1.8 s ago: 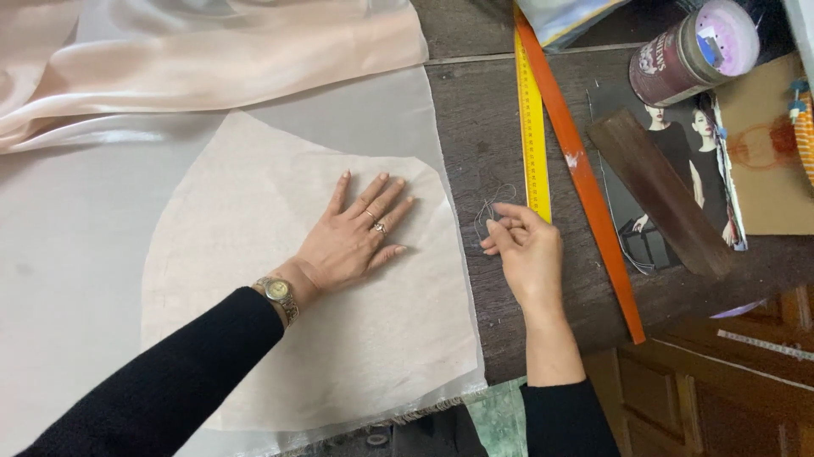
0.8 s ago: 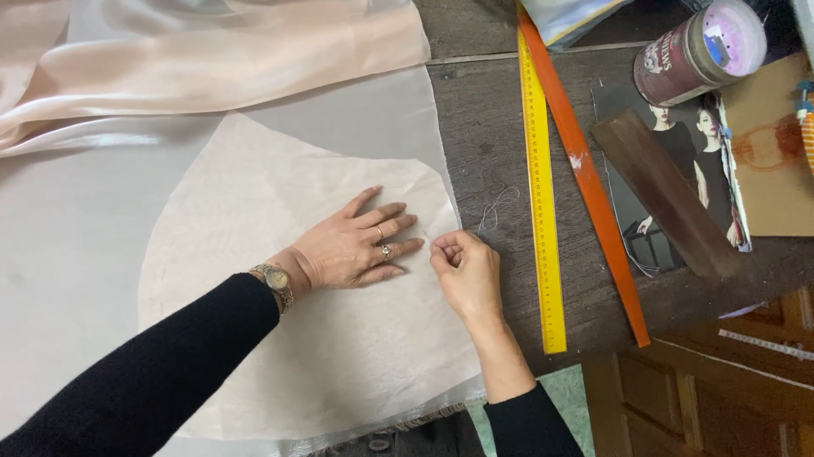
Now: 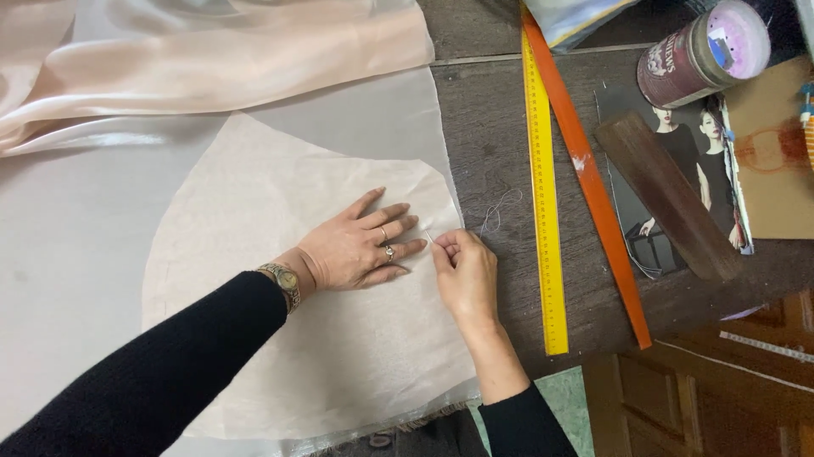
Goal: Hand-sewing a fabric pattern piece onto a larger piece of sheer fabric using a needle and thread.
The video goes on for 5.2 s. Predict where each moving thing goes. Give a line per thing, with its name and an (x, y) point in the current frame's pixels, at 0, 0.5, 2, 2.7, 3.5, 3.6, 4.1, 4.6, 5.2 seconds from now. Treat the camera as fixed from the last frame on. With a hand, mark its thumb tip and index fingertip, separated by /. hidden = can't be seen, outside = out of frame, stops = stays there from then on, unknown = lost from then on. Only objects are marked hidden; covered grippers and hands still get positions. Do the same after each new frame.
sewing needle with white thread: (431, 239) (431, 239) (430, 236) (414, 216) (421, 196) (420, 204) (490, 145) (489, 148) (429, 191)
right hand: (436, 247)/(438, 246) (434, 251)/(436, 249) (432, 243)/(437, 243) (416, 214)/(423, 214) (436, 204)/(425, 198) (429, 212)/(423, 200) (494, 146)/(498, 142) (494, 156)/(497, 143) (433, 197)/(434, 190)

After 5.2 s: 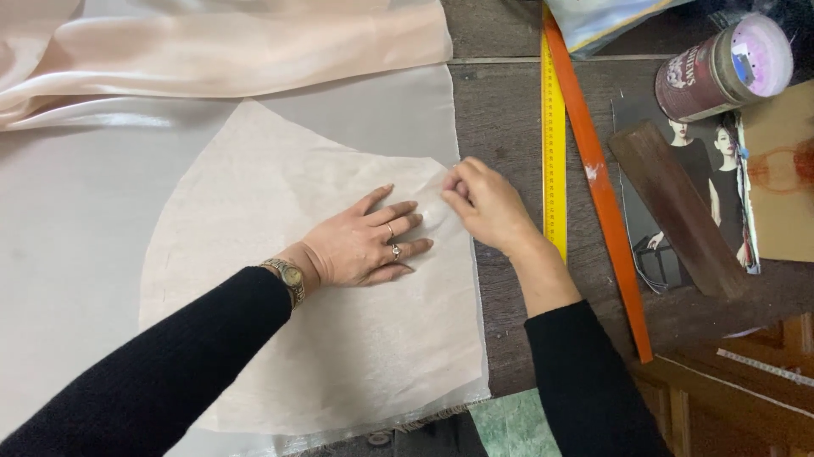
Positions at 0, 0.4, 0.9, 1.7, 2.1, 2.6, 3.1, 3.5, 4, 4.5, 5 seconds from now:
sewing needle with white thread: (443, 189) (472, 170) (565, 141) (468, 201) (447, 201) (452, 190) (460, 202) (445, 204) stops
left hand: (408, 271)/(423, 244) (407, 272)/(424, 244) (416, 274)/(430, 239) (404, 231)/(419, 190) (402, 227)/(417, 177) (283, 197)/(271, 139) (394, 234)/(408, 191) (421, 246)/(429, 211) stops
right hand: (446, 195)/(448, 189) (475, 170)/(479, 168) (576, 150)/(567, 139) (473, 204)/(471, 200) (452, 213)/(454, 209) (458, 193)/(456, 192) (460, 209)/(462, 206) (448, 214)/(448, 212) (448, 215)/(446, 214) (445, 212)/(447, 212) (445, 211)/(446, 207)

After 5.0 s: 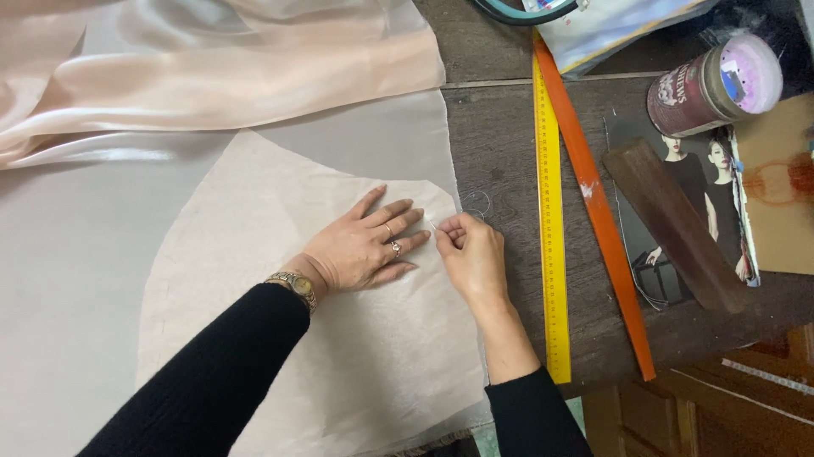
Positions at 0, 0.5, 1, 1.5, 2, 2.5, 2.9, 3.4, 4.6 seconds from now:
sewing needle with white thread: (434, 228) (433, 227) (433, 227) (431, 223) (417, 203) (500, 150) (419, 207) (459, 169) (610, 123)
right hand: (439, 235)/(440, 232) (440, 235)/(441, 231) (437, 232)/(439, 228) (435, 230)/(438, 228) (420, 206)/(426, 207) (521, 110)/(521, 104) (427, 215)/(423, 206) (461, 168)/(463, 166) (602, 126)/(605, 126)

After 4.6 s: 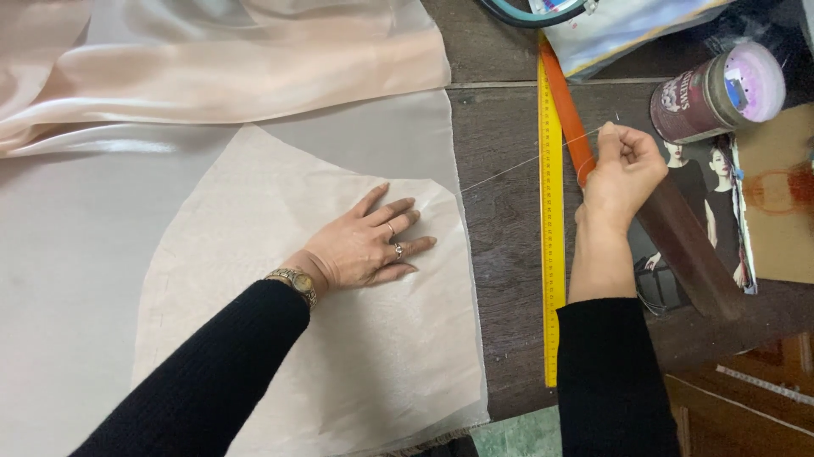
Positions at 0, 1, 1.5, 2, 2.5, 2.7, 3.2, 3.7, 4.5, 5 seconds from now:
sewing needle with white thread: (614, 123) (644, 134) (641, 140) (520, 173) (760, 152) outside outside outside outside outside
left hand: (415, 271)/(426, 243) (414, 271)/(427, 242) (428, 269)/(447, 218) (395, 223)/(395, 176) (409, 210)/(417, 200) (413, 207)/(421, 197) (438, 209)/(436, 192) (440, 204)/(432, 204) (404, 200)/(403, 201) (406, 220)/(407, 208)
right hand: (606, 126)/(609, 127) (645, 136)/(643, 140) (646, 147)/(645, 122) (526, 179)/(514, 149) (754, 154)/(745, 149) outside outside outside outside outside

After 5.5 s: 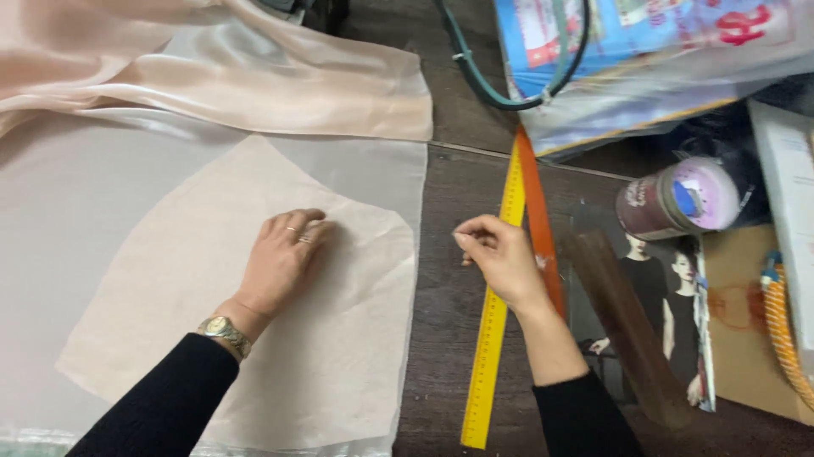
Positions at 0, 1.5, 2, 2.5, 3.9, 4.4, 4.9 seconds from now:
sewing needle with white thread: (455, 235) (387, 237) (388, 237) (385, 235) (381, 231) (376, 215) (538, 136)
left hand: (318, 247)/(328, 230) (366, 263)/(379, 235) stops
right hand: (457, 239)/(457, 231) (395, 246)/(394, 242) (395, 245)/(393, 242) (391, 241)/(392, 239) (385, 236)/(391, 235) (378, 216)/(384, 216) (560, 117)/(558, 120)

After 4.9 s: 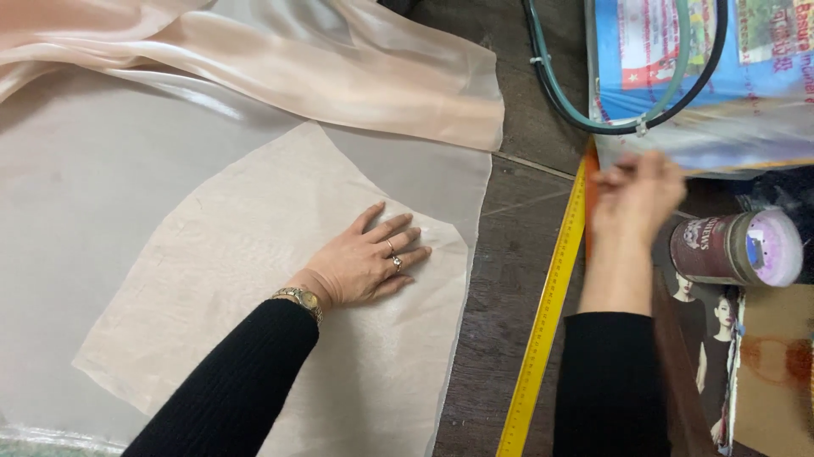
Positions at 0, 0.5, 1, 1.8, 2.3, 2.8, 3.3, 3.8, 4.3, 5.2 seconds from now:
sewing needle with white thread: (618, 168) (433, 218) (461, 202) (600, 185) (628, 188) (639, 191) (642, 196) (638, 200) (484, 211) (432, 232)
left hand: (412, 282)/(428, 251) (413, 281)/(426, 252) (413, 281)/(426, 252) (414, 281)/(427, 251) (414, 281)/(427, 253) (414, 282)/(431, 252) (413, 282)/(429, 252) (414, 283)/(433, 253) (393, 263)/(401, 229) (412, 271)/(418, 238)
right hand: (648, 152)/(646, 155) (439, 230)/(431, 216) (463, 207)/(466, 204) (601, 187)/(602, 189) (631, 190)/(632, 193) (640, 195)/(641, 198) (653, 198)/(653, 199) (670, 198)/(659, 191) (491, 215)/(488, 209) (441, 239)/(440, 235)

